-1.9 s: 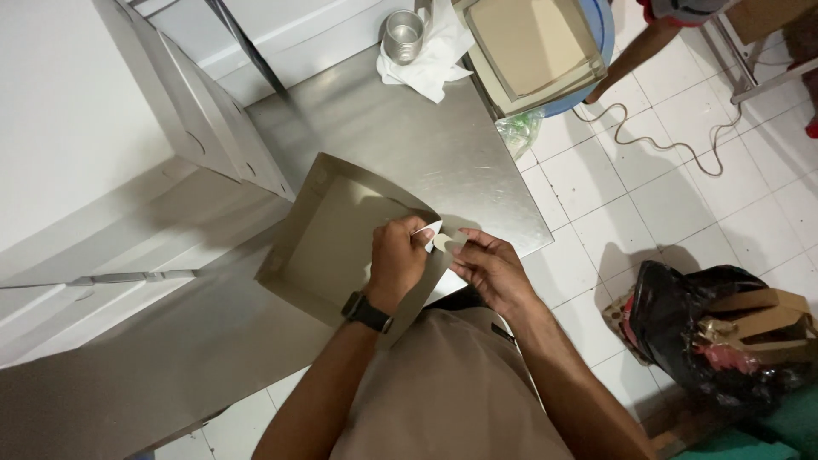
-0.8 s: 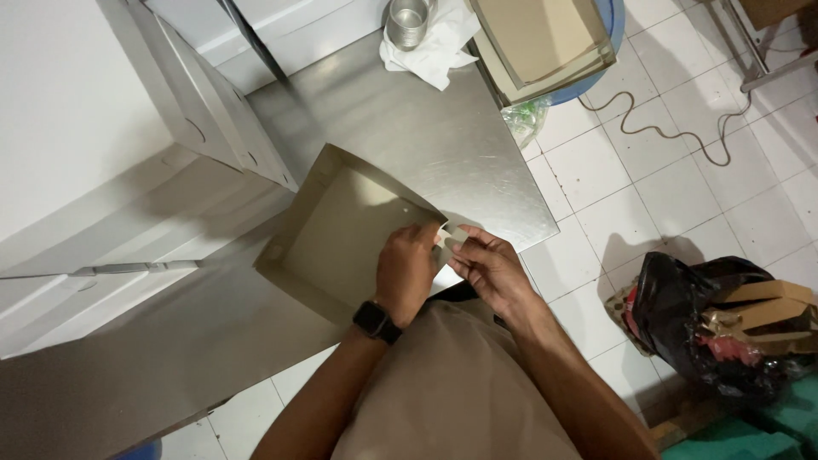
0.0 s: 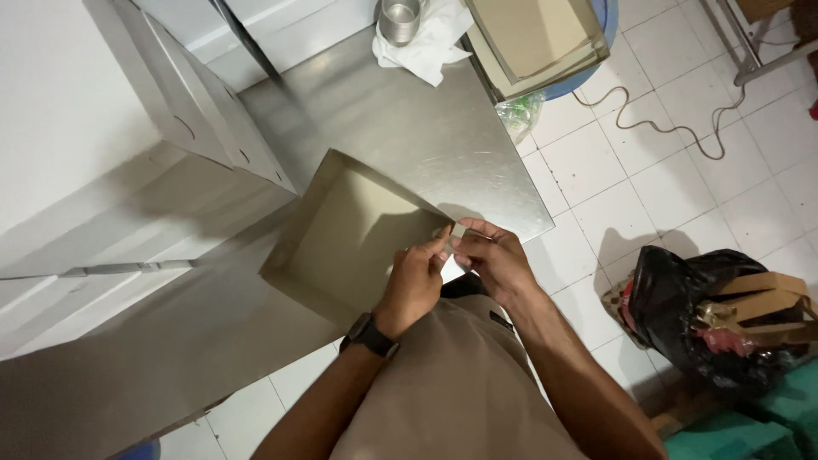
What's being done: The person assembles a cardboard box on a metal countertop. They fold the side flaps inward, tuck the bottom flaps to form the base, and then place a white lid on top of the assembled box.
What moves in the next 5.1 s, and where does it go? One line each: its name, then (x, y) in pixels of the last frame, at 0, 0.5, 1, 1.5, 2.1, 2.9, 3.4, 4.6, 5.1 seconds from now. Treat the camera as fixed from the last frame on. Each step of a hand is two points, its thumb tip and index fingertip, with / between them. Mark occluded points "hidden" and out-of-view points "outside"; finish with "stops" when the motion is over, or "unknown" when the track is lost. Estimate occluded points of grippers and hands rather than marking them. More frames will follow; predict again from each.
brown cardboard box base: (354, 240) (349, 247) (376, 219) (398, 187) (407, 178) (407, 178) (407, 178) (410, 202) (407, 193)
white cardboard box lid: (534, 28) (534, 28) (534, 28) (534, 28) outside (438, 124) (411, 147) (416, 186) (415, 175)
left hand: (444, 253)/(455, 225) (454, 263)/(450, 233) (458, 262)/(462, 253) (464, 246)/(470, 246) (379, 253)/(360, 236) (387, 217)/(373, 185) (356, 220)/(354, 199) (384, 266)/(364, 240) (385, 259)/(357, 228)
right hand: (455, 245)/(458, 224) (477, 224)/(463, 215) (537, 185)/(530, 183) (528, 88)/(531, 86) (550, 28)/(558, 23) (545, 137)/(522, 140) (511, 143)/(498, 166) (496, 191)/(501, 197) (499, 190)/(494, 192)

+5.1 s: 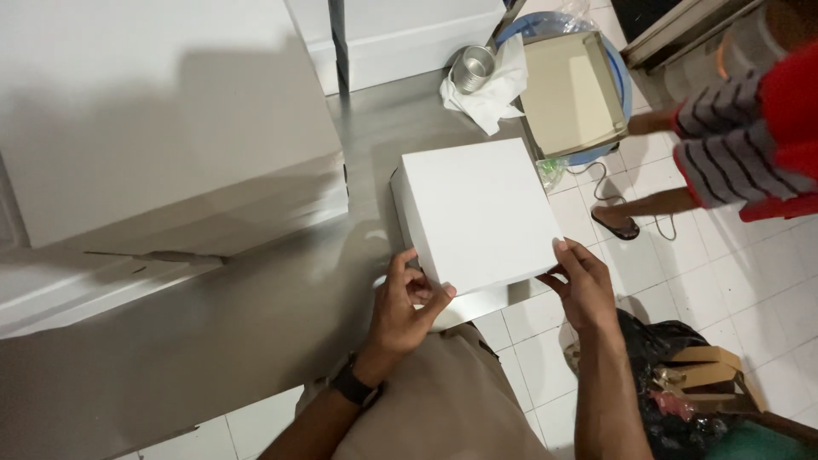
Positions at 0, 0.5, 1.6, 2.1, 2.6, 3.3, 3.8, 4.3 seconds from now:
brown cardboard box base: (470, 230) (465, 220) (461, 219) (459, 216) (458, 213) stops
white cardboard box lid: (481, 215) (482, 201) (473, 204) (470, 202) (470, 199) stops
left hand: (450, 290)/(415, 255) (447, 273)/(414, 237) (445, 277)/(414, 244) (446, 277)/(415, 245) (446, 275)/(417, 243) (447, 280)/(418, 250) (447, 277)/(415, 248) (445, 272)/(411, 242)
right hand: (558, 243)/(547, 242) (562, 234)/(548, 232) (559, 231)/(547, 230) (556, 225)/(543, 225) (564, 222)/(549, 218) (560, 221)/(549, 218) (553, 224)/(548, 226) (548, 227)/(547, 230)

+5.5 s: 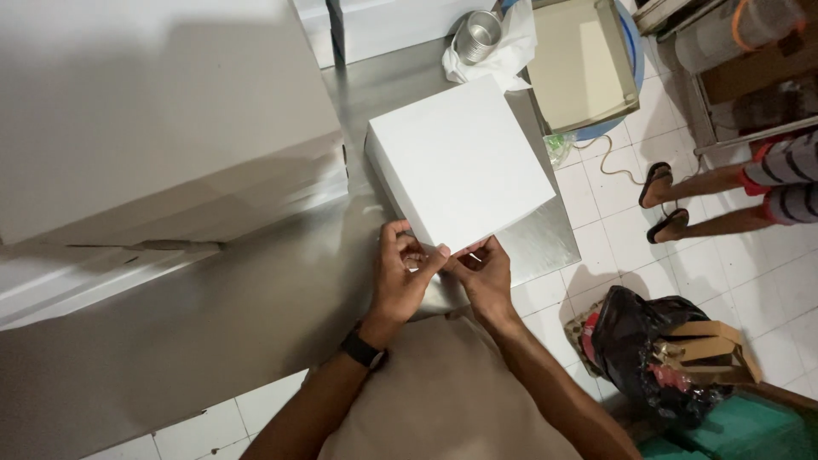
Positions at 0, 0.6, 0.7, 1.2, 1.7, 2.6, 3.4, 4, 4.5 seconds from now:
white cardboard box lid: (461, 166) (457, 162) (454, 157) (440, 143) (437, 141) (468, 164) (484, 214) stops
left hand: (445, 250)/(411, 224) (443, 241)/(420, 228) (443, 242)/(423, 235) (439, 238)/(432, 235) (438, 235)/(435, 237) (396, 206)/(373, 201) (420, 212)/(419, 154) (418, 216)/(420, 158) (478, 249)/(453, 187)
right hand: (438, 258)/(467, 250) (430, 252)/(459, 249) (430, 251)/(458, 247) (432, 246)/(459, 253) (433, 244)/(457, 255) (515, 206)/(530, 200) (549, 215)/(552, 154) (517, 188)/(526, 149) (497, 195)/(518, 163)

